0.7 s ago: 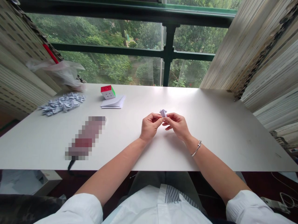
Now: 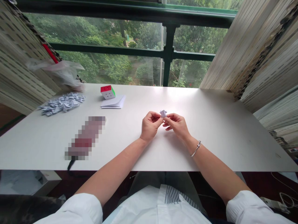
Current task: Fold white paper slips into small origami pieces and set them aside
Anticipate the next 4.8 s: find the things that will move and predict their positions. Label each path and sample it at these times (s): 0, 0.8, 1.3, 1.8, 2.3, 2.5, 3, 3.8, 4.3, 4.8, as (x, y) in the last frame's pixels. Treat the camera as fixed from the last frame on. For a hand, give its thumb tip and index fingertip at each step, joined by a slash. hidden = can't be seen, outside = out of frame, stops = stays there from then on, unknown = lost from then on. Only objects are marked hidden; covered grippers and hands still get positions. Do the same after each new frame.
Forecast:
small white origami piece: (163, 114) (164, 115) (163, 116) (163, 117) (163, 117) (164, 119) (167, 122) (167, 122) (167, 121) (164, 116)
left hand: (165, 119)/(159, 117) (164, 118)/(159, 115) (163, 117)/(160, 115) (163, 117)/(157, 118) (163, 118)/(158, 119) (164, 119)/(159, 120) (167, 122)/(163, 123) (167, 122)/(162, 122) (167, 122)/(162, 122) (164, 118)/(159, 116)
right hand: (165, 118)/(165, 119) (164, 119)/(165, 119) (163, 120)/(164, 120) (162, 120)/(163, 121) (163, 121)/(165, 122) (166, 118)/(168, 113) (167, 117)/(167, 119) (166, 118)/(168, 120) (168, 115)/(169, 120) (168, 115)/(167, 116)

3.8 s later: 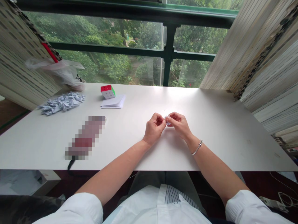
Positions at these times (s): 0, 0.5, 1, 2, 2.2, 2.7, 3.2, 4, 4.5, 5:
small white origami piece: (168, 121) (167, 120) (164, 116) stops
left hand: (167, 121)/(163, 122) (167, 122)/(163, 121) (164, 117)/(159, 116) (164, 117)/(163, 115) (164, 117)/(163, 115) (163, 116)/(163, 114) (165, 118)/(161, 110) (161, 117)/(161, 114) (161, 117)/(161, 115) (164, 118)/(161, 114)

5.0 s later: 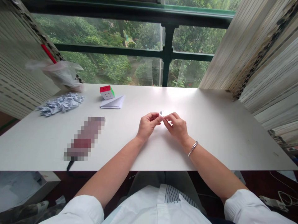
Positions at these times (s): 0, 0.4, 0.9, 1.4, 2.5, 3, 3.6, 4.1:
small white origami piece: (161, 116) (159, 120) (161, 124) (162, 123) (163, 121) stops

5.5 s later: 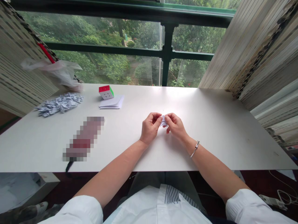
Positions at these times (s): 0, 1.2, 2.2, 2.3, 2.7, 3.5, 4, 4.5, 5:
left hand: (162, 119)/(161, 116) (162, 118)/(158, 118) (163, 118)/(162, 120) (163, 118)/(162, 120) (161, 118)/(162, 120) (162, 120)/(162, 119) (162, 122)/(162, 121) (160, 116)/(162, 111) (150, 110)/(165, 115)
right hand: (165, 116)/(165, 119) (164, 118)/(163, 121) (166, 116)/(165, 120) (165, 117)/(165, 120) (166, 117)/(164, 120) (166, 118)/(165, 119) (167, 122)/(166, 120) (167, 122)/(164, 120) (163, 127)/(160, 115)

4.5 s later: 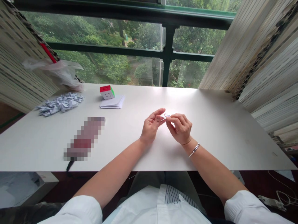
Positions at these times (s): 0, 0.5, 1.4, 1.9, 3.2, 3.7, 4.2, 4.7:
small white origami piece: (166, 117) (160, 122) (163, 119) (164, 117) (200, 105) (199, 105) stops
left hand: (161, 116)/(163, 111) (151, 111)/(165, 115) (150, 111)/(164, 114) (150, 111)/(165, 113) (153, 112)/(164, 116) (153, 113)/(164, 116) (154, 113)/(164, 116) (149, 117)/(151, 116)
right hand: (168, 122)/(165, 121) (164, 127)/(161, 115) (161, 124)/(165, 120) (163, 121)/(167, 118) (197, 105)/(201, 105) (195, 106)/(200, 105) (225, 97)/(219, 97) (169, 116)/(168, 117)

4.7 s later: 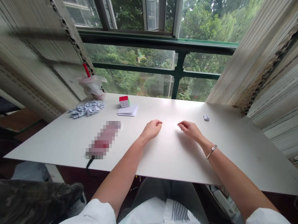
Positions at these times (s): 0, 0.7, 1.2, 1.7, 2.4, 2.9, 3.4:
left hand: (161, 125)/(163, 125) (136, 119)/(135, 115) (135, 120)/(135, 117) (132, 119)/(132, 115) (124, 113)/(124, 111) (122, 109)/(126, 107) (121, 110)/(127, 107)
right hand: (179, 126)/(178, 127) (132, 111)/(131, 109) (132, 112)/(131, 111) (133, 113)/(134, 109) (158, 134)/(157, 131) (162, 130)/(160, 129) (162, 131)/(159, 130)

